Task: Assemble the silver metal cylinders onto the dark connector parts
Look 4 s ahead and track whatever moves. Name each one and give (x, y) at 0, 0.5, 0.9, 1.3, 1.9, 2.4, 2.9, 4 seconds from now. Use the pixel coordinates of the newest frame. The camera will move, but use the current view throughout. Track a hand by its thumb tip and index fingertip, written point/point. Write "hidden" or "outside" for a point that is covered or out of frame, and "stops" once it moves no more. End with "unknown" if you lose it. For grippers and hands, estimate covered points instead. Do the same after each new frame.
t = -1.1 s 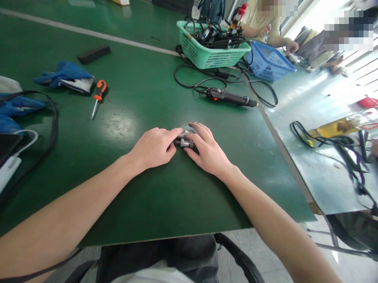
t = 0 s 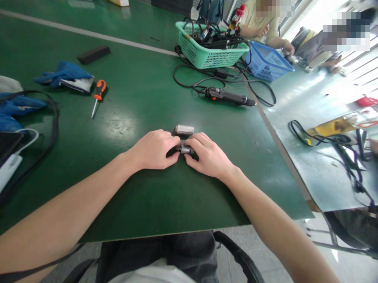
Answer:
right hand: (188, 154)/(184, 150) (183, 156)/(181, 145) (182, 153)/(180, 132) (188, 149)/(180, 137) (185, 153)/(181, 147) stops

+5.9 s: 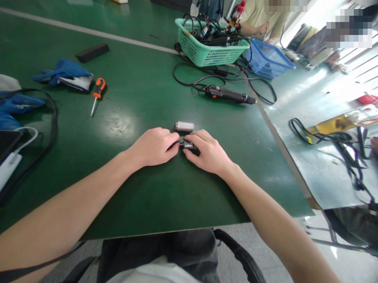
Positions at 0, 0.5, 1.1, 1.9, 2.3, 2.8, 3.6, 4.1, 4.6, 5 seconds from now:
short silver cylinder with dark shaft: (188, 145) (188, 145) hidden hidden (257, 134) stops
larger smooth silver cylinder: (185, 127) (185, 127) (185, 127) (185, 127) (185, 127) (182, 127) (186, 140) (187, 143) stops
right hand: (187, 149)/(182, 143) (186, 149)/(182, 143) (188, 151)/(178, 147) (257, 135)/(249, 129) (255, 136)/(250, 122) (180, 134)/(178, 123) (182, 147)/(178, 137) (182, 149)/(179, 142) stops

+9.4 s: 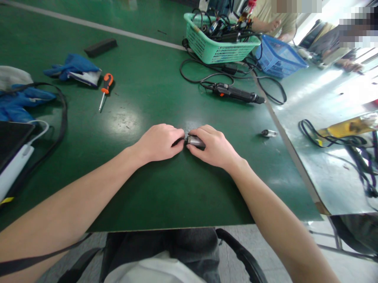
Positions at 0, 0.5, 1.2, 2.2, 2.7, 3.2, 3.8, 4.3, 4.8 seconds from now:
short silver cylinder with dark shaft: (269, 134) (269, 134) (269, 134) (269, 134) (230, 136) (183, 139) (178, 139) (196, 145) (198, 154)
larger smooth silver cylinder: (196, 141) (196, 142) hidden (258, 120) (258, 130) (231, 130) (185, 130) (189, 130) (190, 131)
left hand: (181, 142)/(178, 143) (182, 142)/(179, 143) (186, 140)/(177, 140) (185, 140)/(178, 141) (184, 141)/(177, 141) (169, 131)/(173, 127) (172, 129)/(177, 126) (178, 132)/(184, 129) (180, 135)/(185, 130)
right hand: (190, 145)/(188, 138) (193, 146)/(188, 139) (196, 141)/(184, 138) (258, 121)/(252, 117) (260, 134)/(252, 127) (193, 135)/(183, 129) (190, 140)/(184, 129) (193, 150)/(189, 145) (191, 158)/(188, 151)

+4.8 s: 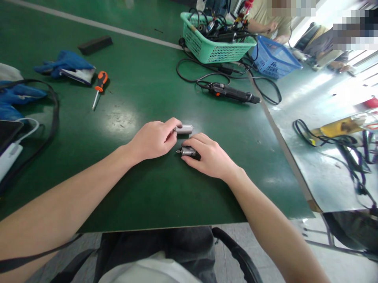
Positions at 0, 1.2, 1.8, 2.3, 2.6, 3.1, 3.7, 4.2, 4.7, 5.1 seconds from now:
left hand: (174, 134)/(179, 129) (178, 149)/(175, 147) (178, 148)/(175, 146) (178, 147)/(174, 146) (178, 147)/(174, 146) (179, 146)/(175, 146) stops
right hand: (185, 157)/(182, 150) (184, 151)/(182, 146) (186, 150)/(182, 144) stops

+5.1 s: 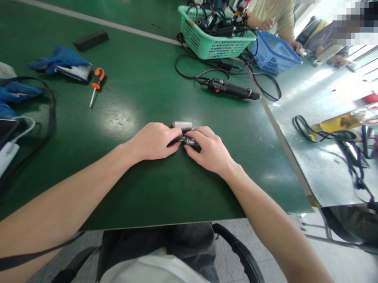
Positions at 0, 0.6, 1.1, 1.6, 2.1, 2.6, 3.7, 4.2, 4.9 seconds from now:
short silver cylinder with dark shaft: (190, 141) (196, 139) (262, 133) (267, 132) stops
larger smooth silver cylinder: (183, 126) (183, 126) (183, 126) (183, 126) (189, 136) stops
left hand: (179, 142)/(176, 141) (183, 147)/(174, 141) (177, 142)/(172, 143) (172, 137)/(170, 137) (173, 136)/(175, 130) (177, 138)/(175, 137) stops
right hand: (188, 145)/(184, 139) (203, 144)/(194, 140) (263, 136)/(255, 129) (215, 132)/(209, 118) (184, 140)/(181, 132) stops

